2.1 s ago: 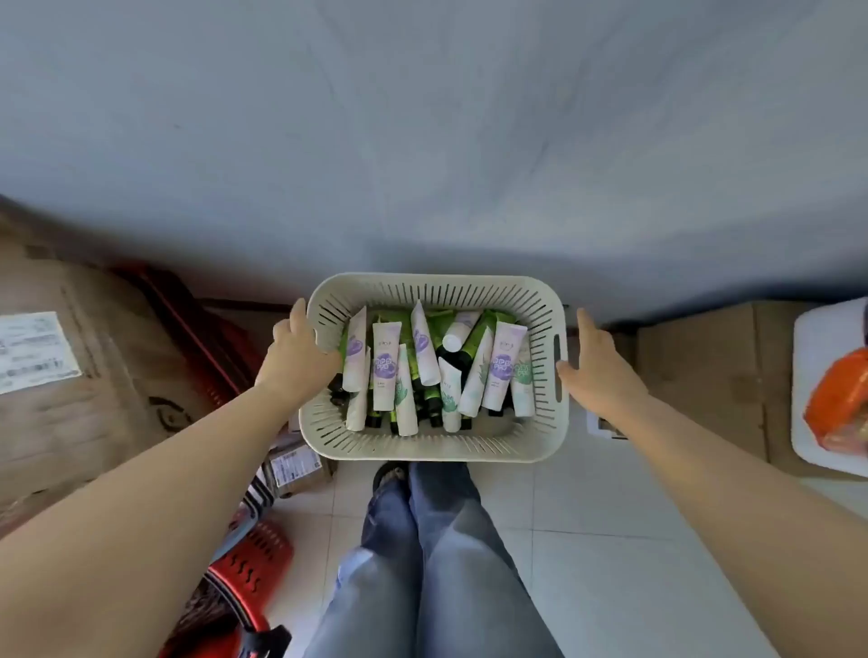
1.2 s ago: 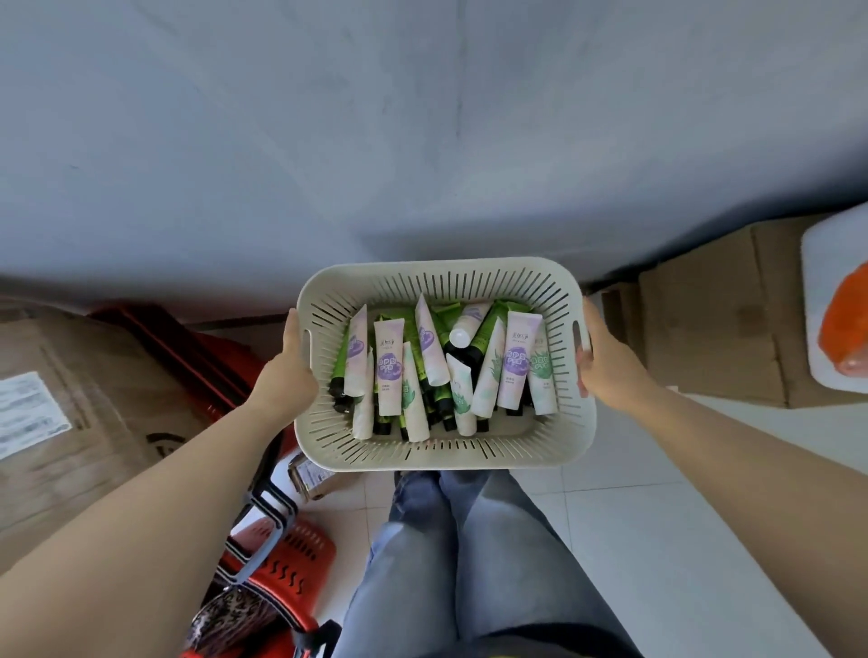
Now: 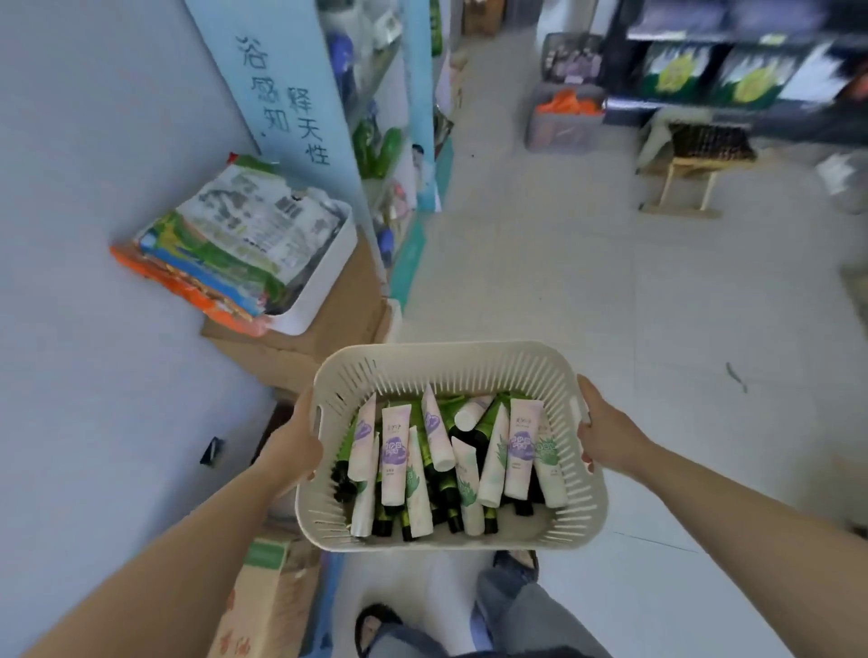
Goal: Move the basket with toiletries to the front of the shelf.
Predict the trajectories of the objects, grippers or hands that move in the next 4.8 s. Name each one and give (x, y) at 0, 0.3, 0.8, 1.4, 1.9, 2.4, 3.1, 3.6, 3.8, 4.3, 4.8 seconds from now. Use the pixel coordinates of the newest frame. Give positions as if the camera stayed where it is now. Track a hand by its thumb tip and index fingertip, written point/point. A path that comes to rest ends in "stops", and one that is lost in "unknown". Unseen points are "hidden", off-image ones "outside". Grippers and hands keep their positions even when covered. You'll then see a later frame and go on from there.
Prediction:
cream slotted plastic basket: (452, 446) (575, 391) (677, 292) (758, 190) (796, 112) (821, 46) outside (763, 3) (753, 25) (725, 81) (717, 87)
left hand: (319, 446)/(326, 389) (472, 353)/(472, 304) (582, 226)/(596, 194) (685, 126)/(699, 104) (728, 61)/(738, 43) (764, 2)/outside outside outside outside (687, 62)/(689, 47) (683, 64)/(689, 49)
right hand: (586, 428)/(574, 372) (730, 398)/(729, 342) (835, 287)/(843, 256) outside outside outside outside outside outside (779, 61)/(779, 49) (770, 71)/(767, 62)

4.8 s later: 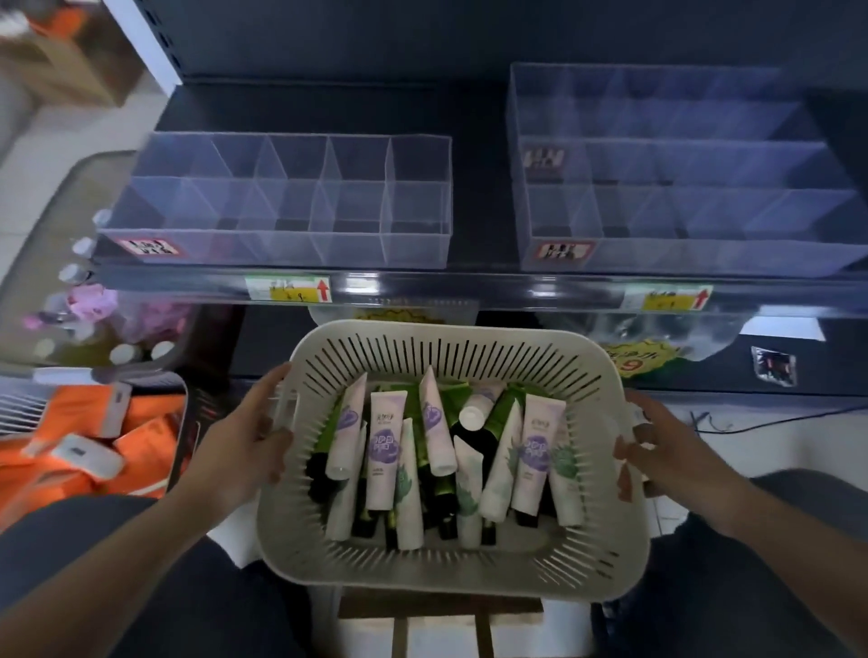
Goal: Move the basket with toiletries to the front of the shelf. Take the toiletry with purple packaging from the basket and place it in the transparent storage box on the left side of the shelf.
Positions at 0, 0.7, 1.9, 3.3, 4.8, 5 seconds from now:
cream slotted plastic basket: (452, 461) (458, 502) (447, 467) stops
purple-label cream tube: (347, 426) (347, 426) (348, 441) (375, 427) (98, 265) (63, 188)
purple-label cream tube: (384, 449) (384, 449) (384, 449) (392, 454) (196, 254) (153, 184)
left hand: (286, 430)/(298, 362) (298, 460)/(291, 402) (354, 394)/(357, 409) (390, 383)/(382, 385) (73, 187)/(70, 184) (26, 110)/(26, 121)
right hand: (615, 445)/(603, 394) (603, 468)/(599, 424) (412, 413)/(409, 390) (392, 421)/(401, 402) (186, 182)/(168, 157) (139, 111)/(124, 90)

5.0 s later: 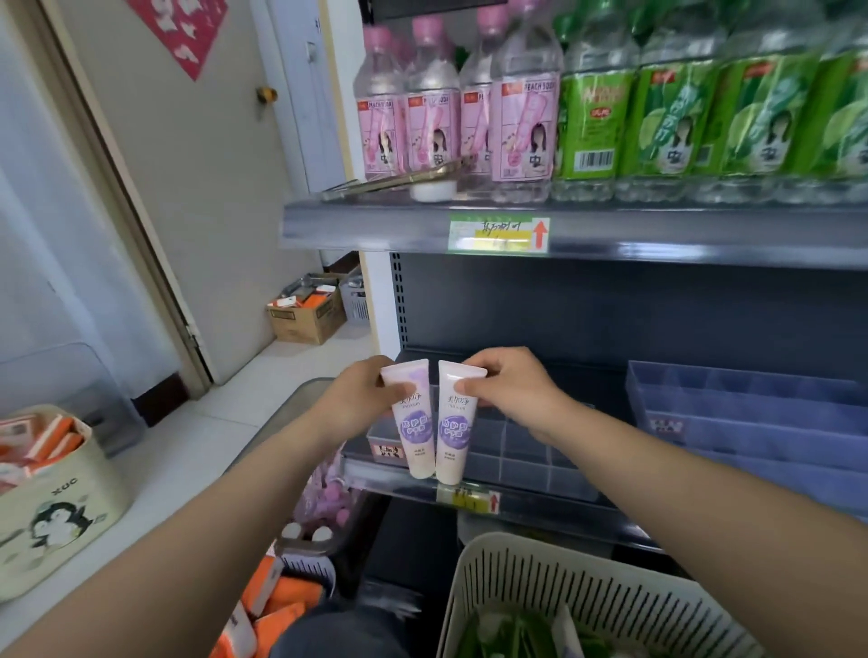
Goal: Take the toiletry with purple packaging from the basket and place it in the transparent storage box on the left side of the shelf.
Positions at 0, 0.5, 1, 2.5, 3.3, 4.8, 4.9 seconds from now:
purple-label cream tube: (414, 419) (402, 357) (402, 376) hidden (390, 370) stops
purple-label cream tube: (456, 422) (448, 356) (442, 378) (448, 396) stops
purple-label cream tube: (567, 634) (567, 634) (567, 634) (567, 634) (567, 634) outside outside
left hand: (410, 383)/(403, 386) (393, 324)/(390, 320) (395, 343)/(394, 341) (458, 378)/(442, 325) (576, 517)/(549, 441) (572, 618)/(565, 633) (575, 620)/(565, 633)
right hand: (457, 388)/(454, 379) (452, 331)/(448, 324) (445, 354)/(440, 347) (475, 403)/(476, 344) (597, 561)/(588, 472) outside outside

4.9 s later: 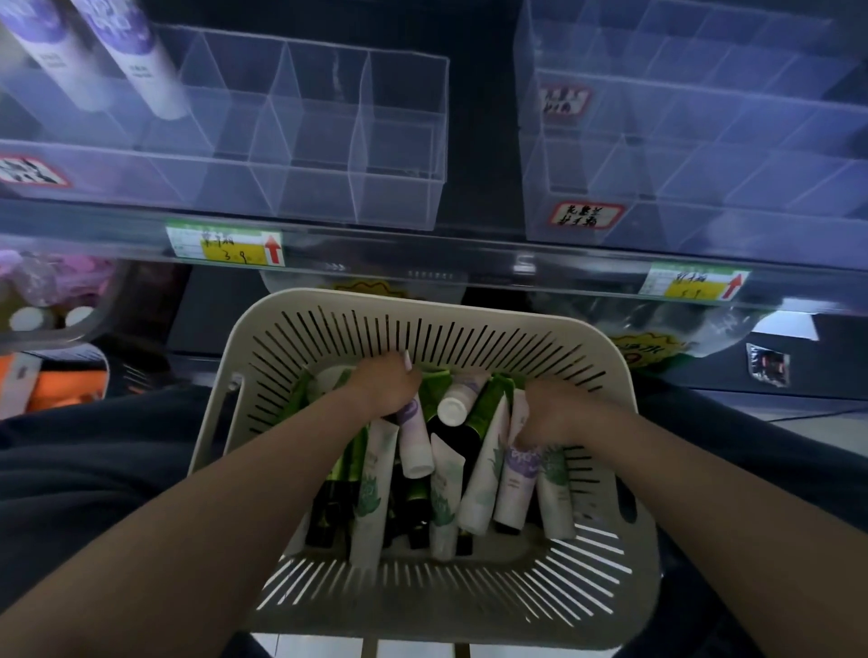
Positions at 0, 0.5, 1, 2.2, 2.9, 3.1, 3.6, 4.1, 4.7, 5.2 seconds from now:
purple-label cream tube: (412, 423) (415, 431) (411, 435) (240, 298) (94, 3) outside outside outside outside outside
purple-label cream tube: (521, 465) (519, 463) (521, 463) (340, 349) outside outside outside outside outside (287, 10)
left hand: (416, 366)/(406, 379) (423, 372)/(400, 359) (419, 393)/(405, 382) (188, 222)/(205, 212) outside outside outside outside outside outside
right hand: (515, 441)/(525, 428) (511, 437)/(518, 421) (515, 429)/(522, 410) (354, 273)/(344, 214) outside outside outside outside outside outside

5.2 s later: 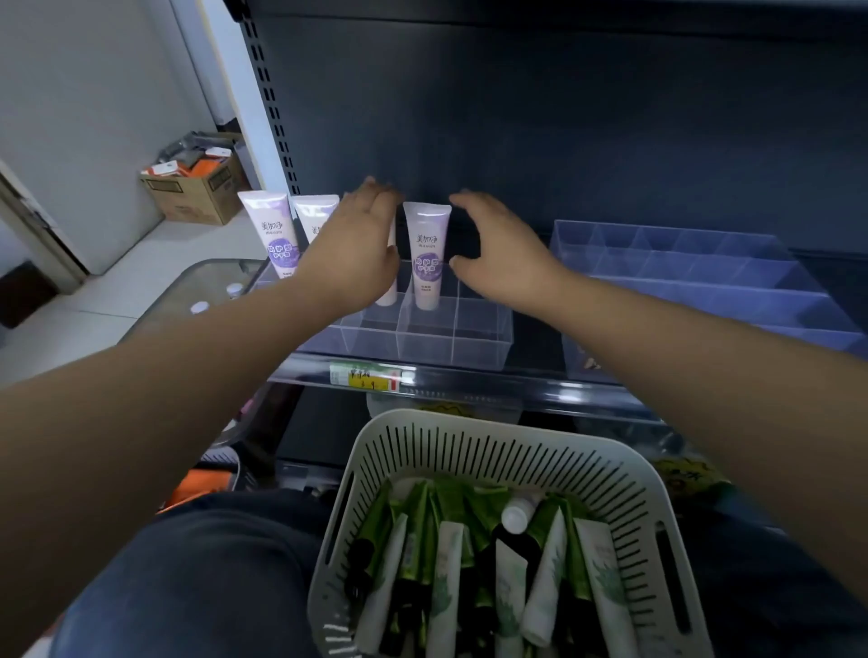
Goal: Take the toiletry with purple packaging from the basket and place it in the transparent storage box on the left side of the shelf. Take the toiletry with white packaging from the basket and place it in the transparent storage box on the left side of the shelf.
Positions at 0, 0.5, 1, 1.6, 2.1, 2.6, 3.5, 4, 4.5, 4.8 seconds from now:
white tube with green leaf label: (381, 583) (381, 583) (381, 583) (381, 583) (382, 583) (388, 584) (379, 506) (281, 370) (219, 240) (233, 245)
white tube with green leaf label: (445, 590) (445, 590) (445, 590) (445, 590) (447, 600) (446, 599) (430, 489) (360, 364) (307, 254) (312, 258)
left hand: (386, 248)/(394, 194) (414, 340)/(426, 265) (428, 450)/(438, 374) (405, 516)/(422, 478) (388, 516)/(400, 514) (400, 539)/(407, 523) (380, 450)/(394, 446) (273, 290)/(296, 287) (203, 160)/(230, 164) (216, 183)/(243, 190)
right hand: (453, 256)/(452, 194) (454, 353)/(449, 260) (452, 490)/(445, 389) (441, 554)/(445, 474) (449, 545)/(454, 549) (450, 544)/(455, 552) (424, 456)/(418, 446) (357, 315)/(341, 301) (315, 201)/(294, 192) (318, 211)/(297, 203)

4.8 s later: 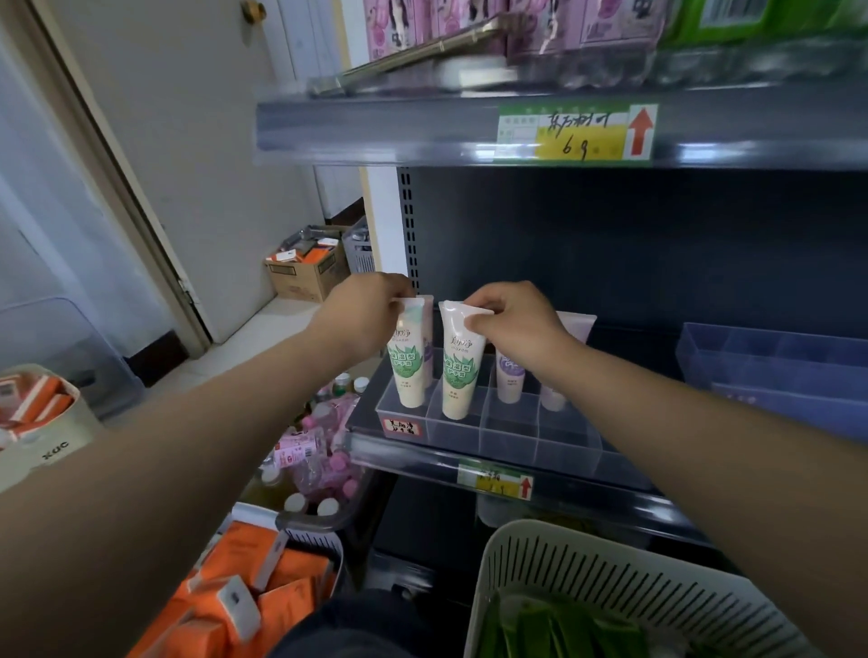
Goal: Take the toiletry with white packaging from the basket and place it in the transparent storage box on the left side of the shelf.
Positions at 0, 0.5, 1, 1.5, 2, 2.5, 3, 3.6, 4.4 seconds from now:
white tube with green leaf label: (407, 353) (403, 369) (405, 372) (414, 382) stops
white tube with green leaf label: (461, 361) (453, 376) (448, 377) (442, 371) stops
left hand: (391, 296)/(407, 299) (389, 320)/(406, 322) (393, 328)/(410, 310) (429, 349)/(431, 297) (521, 404)/(502, 324) (628, 506)/(601, 407) (663, 642)/(634, 528) outside outside
right hand: (475, 321)/(457, 314) (461, 338)/(445, 330) (458, 342)/(440, 331) (466, 360)/(463, 313) (532, 411)/(535, 336) (635, 514)/(640, 418) (691, 654)/(684, 546) outside outside

